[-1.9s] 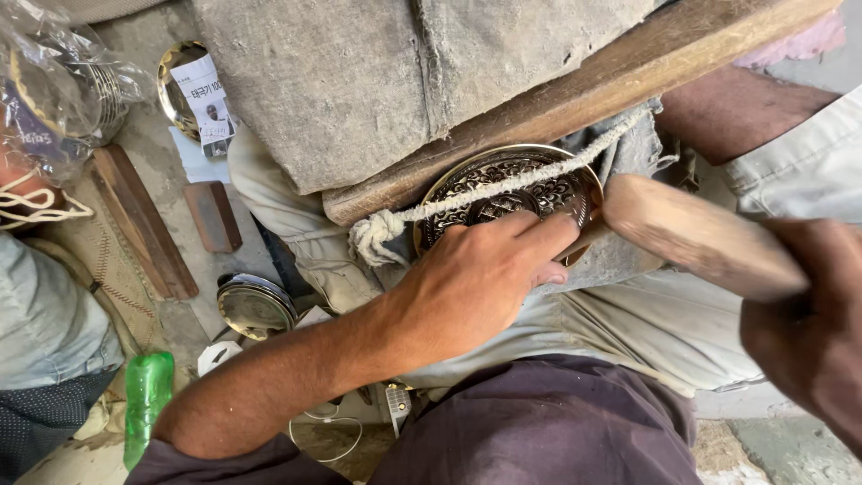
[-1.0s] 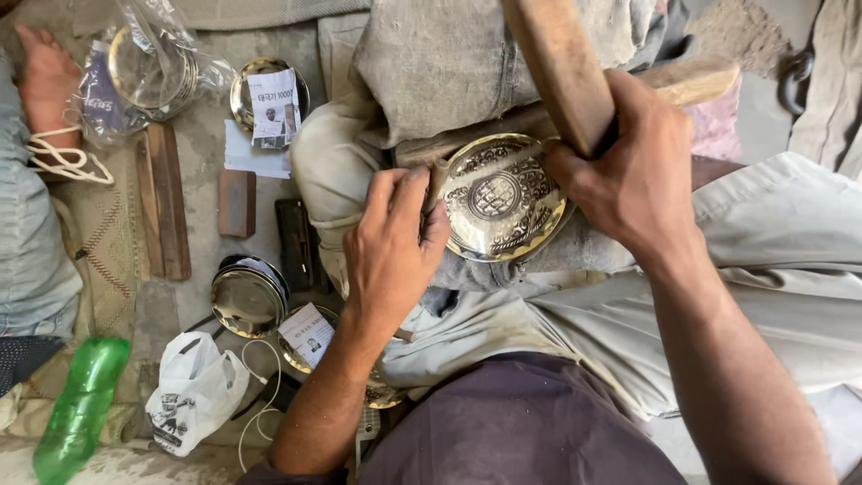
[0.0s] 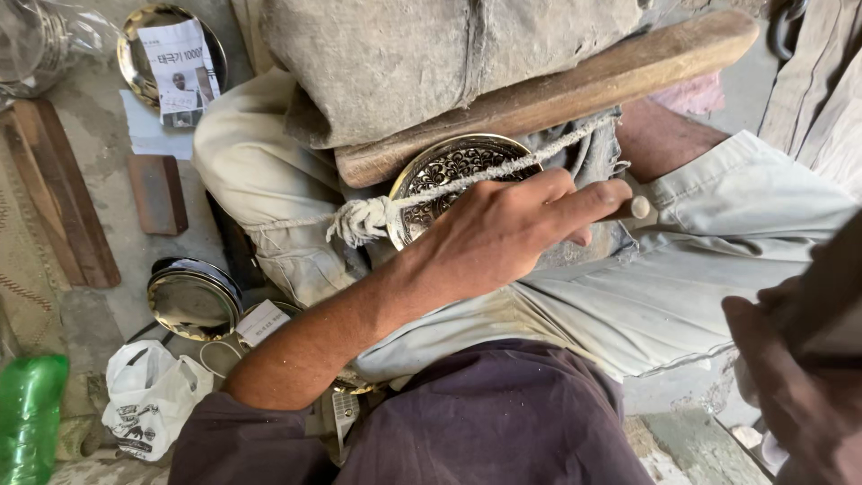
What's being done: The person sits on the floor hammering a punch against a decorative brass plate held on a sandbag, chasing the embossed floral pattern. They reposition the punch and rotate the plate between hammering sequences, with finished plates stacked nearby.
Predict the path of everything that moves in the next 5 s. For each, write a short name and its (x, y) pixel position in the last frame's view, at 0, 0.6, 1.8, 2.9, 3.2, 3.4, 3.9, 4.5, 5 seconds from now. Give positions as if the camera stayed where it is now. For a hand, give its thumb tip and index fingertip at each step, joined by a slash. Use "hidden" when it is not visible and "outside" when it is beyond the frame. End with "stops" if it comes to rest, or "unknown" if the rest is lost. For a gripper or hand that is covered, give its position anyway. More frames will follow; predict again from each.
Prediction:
wooden mallet stick: (824, 303) (794, 337) (691, 249) (677, 189) (700, 141) (695, 140) (729, 203) (726, 300) (730, 300)
metal punch: (622, 210) (630, 241) (574, 223) (530, 206) (525, 200) (518, 196) (567, 230) (597, 274) (589, 266)
left hand: (574, 218)/(622, 188) (588, 230)/(630, 221) (541, 223)/(588, 207) (544, 224)/(534, 196) (537, 227)/(526, 197) (539, 224)/(522, 191) (546, 239)/(572, 221) (557, 256)/(593, 256) (546, 249)/(585, 248)
right hand: (733, 318)/(795, 294) (735, 325)/(750, 318) (699, 279)/(715, 270) (710, 234)/(732, 214) (709, 222)/(733, 198) (711, 220)/(737, 195) (713, 263)/(744, 238) (687, 315)/(716, 286) (688, 301)/(703, 266)

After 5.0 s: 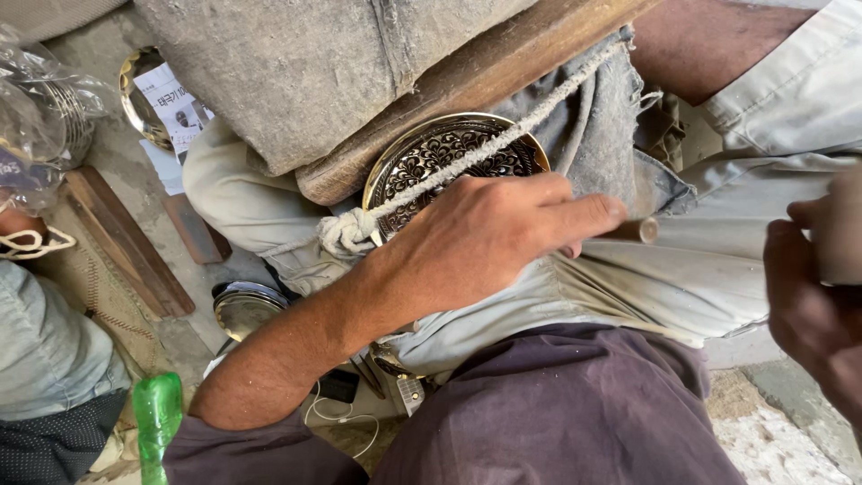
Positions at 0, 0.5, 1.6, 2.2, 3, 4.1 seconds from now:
wooden mallet stick: (839, 236) (761, 176) (733, 106) (732, 203) (745, 296) (781, 266)
metal punch: (626, 232) (605, 208) (529, 176) (575, 202) (619, 278) (600, 228)
left hand: (570, 220)/(617, 211) (558, 225)/(594, 201) (545, 216)/(525, 178) (548, 231)/(567, 202) (577, 254)/(620, 250) (551, 227)/(577, 227)
right hand: (778, 244)/(795, 198) (785, 215)/(776, 165) (805, 154)/(761, 99) (776, 230)/(784, 194) (726, 309)/(750, 302) (716, 281)/(732, 260)

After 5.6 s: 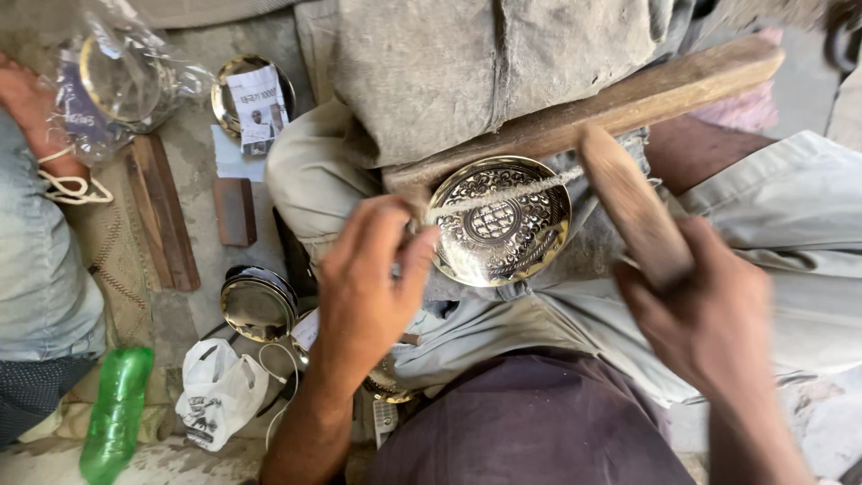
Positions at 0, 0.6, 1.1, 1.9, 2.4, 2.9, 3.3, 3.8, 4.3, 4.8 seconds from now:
wooden mallet stick: (644, 218) (585, 80) (547, 225) (761, 288) outside (836, 220) (846, 205) (751, 178) (730, 103) (692, 153)
metal punch: (415, 216) (363, 202) outside (565, 195) (610, 177) (624, 198) (615, 193) (592, 183) (555, 184) (556, 195)
left hand: (444, 237)/(432, 212) (384, 222)/(362, 197) outside/(438, 6) (585, 234)/(563, 201) (589, 201)/(613, 154) (596, 212)/(627, 183) (595, 207)/(614, 182) (595, 207)/(590, 175) (581, 208)/(554, 179) (578, 213)/(552, 181)
right hand: (622, 271)/(650, 227) (580, 165)/(606, 121) (563, 254)/(563, 196) (697, 309)/(750, 278) (810, 304)/outside outside (860, 268)/(855, 213) (844, 220)/(827, 153) (824, 167)/(782, 86) (808, 157)/(789, 95)

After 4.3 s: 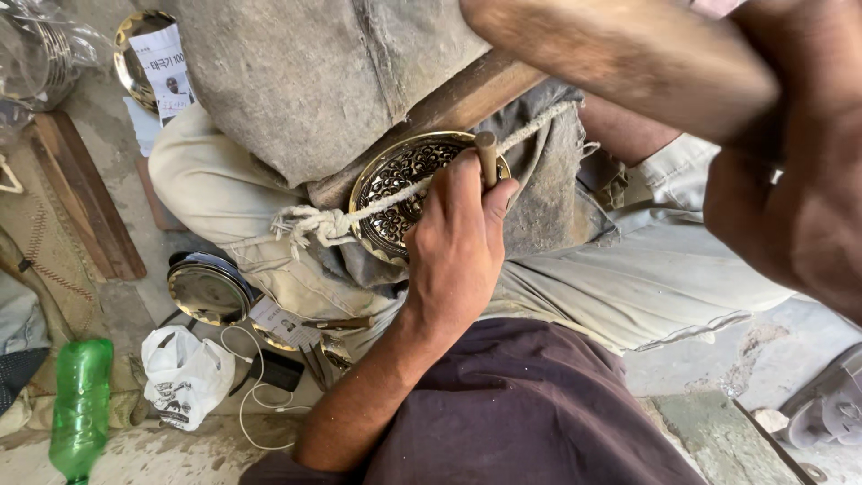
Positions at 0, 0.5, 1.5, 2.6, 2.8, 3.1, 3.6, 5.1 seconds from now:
wooden mallet stick: (660, 67) (622, 124) (724, 260) (652, 222) (648, 213) (703, 162) (650, 145) (662, 320)
metal punch: (486, 160) (489, 171) (566, 225) (539, 206) (536, 208) (518, 189) (493, 180) (543, 267)
left hand: (516, 184)/(485, 155) (513, 190)/(483, 157) (527, 225)/(560, 214) (516, 235)/(532, 204) (514, 227)/(534, 193) (505, 222)/(509, 189) (502, 218)/(487, 184) (504, 255)/(533, 255)
right hand: (754, 139)/(711, 48) (740, 127)/(720, 57) (729, 289)/(738, 248) (702, 257)/(715, 222) (702, 244)/(719, 198) (705, 220)/(704, 160) (701, 199)/(685, 137) (636, 330)/(661, 311)

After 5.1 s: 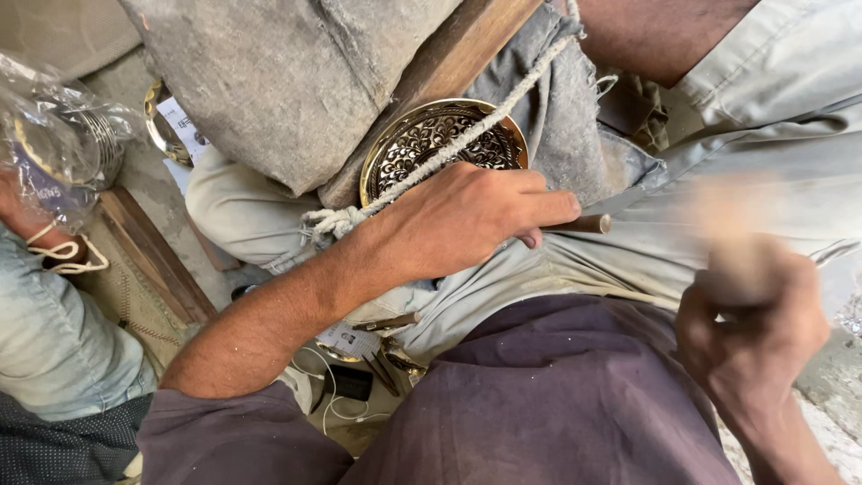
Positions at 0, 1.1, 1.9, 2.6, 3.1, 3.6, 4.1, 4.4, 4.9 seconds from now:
wooden mallet stick: (741, 256) (775, 210) (691, 137) (542, 86) (499, 27) (547, 182) (576, 278) (576, 278) (581, 236)
metal punch: (582, 224) (578, 185) (533, 165) (369, 191) (370, 174) (356, 266) (415, 307) (413, 316) (424, 220)
embossed floral brass plate: (444, 166) (444, 166) (444, 166) (447, 184) (445, 184) (439, 177) stops
left hand: (536, 220)/(567, 213) (530, 205)/(547, 190) (513, 202)/(504, 191) (389, 212)/(357, 193) (392, 199)/(361, 180) (388, 278)/(360, 255) (447, 329)/(421, 287) (443, 329)/(420, 297) (458, 239)/(435, 208)
right hand: (711, 274)/(737, 246) (707, 253)/(744, 232) (709, 206)/(708, 160) (551, 146)/(578, 95) (526, 82)/(575, 16) (598, 97)/(640, 40) (600, 88)/(640, 19) (639, 117)/(676, 40) (551, 167)/(576, 129)

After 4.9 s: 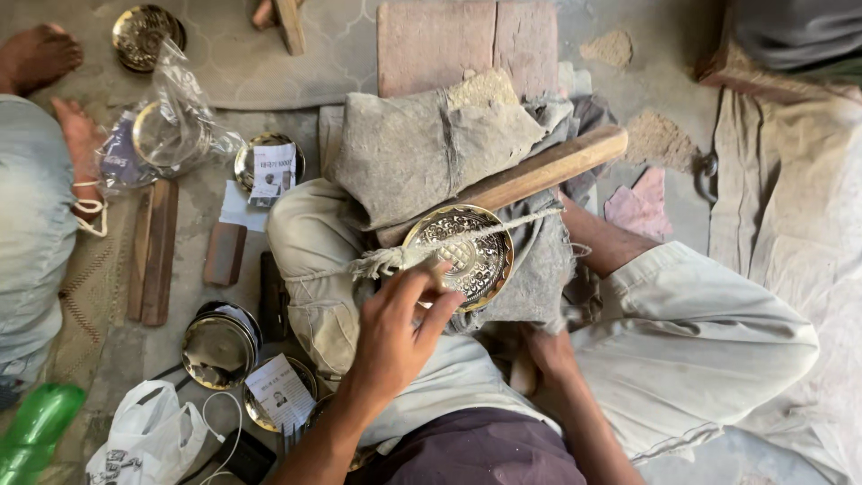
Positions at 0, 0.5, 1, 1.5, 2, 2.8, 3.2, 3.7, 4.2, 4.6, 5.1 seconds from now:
wooden mallet stick: (525, 370) (683, 306) (668, 310) (706, 293) (696, 269) (639, 266) (656, 234) (609, 245) (623, 237) (645, 340) (694, 410)
metal punch: (439, 276) (534, 248) (553, 277) (555, 271) (553, 269) (534, 260) (520, 257) (512, 253) (504, 254) (539, 292) (547, 331)
left hand: (457, 296)/(448, 272) (531, 277)/(530, 241) (527, 279)/(554, 268) (529, 278)/(554, 266) (535, 280)/(550, 264) (514, 274)/(528, 258) (516, 276)/(513, 257) (509, 273)/(501, 262) (508, 279)/(499, 262) (515, 310)/(538, 286) (514, 313)/(555, 320)
right hand: (518, 304)/(541, 287) (648, 361)/(710, 322) (707, 345)/(728, 319) (698, 339)/(715, 309) (701, 318)/(703, 284) (699, 296)/(692, 258) (688, 286)/(683, 245) (682, 267)/(670, 220) (686, 268)/(679, 225) (671, 356)/(681, 320) (652, 399)/(673, 381)

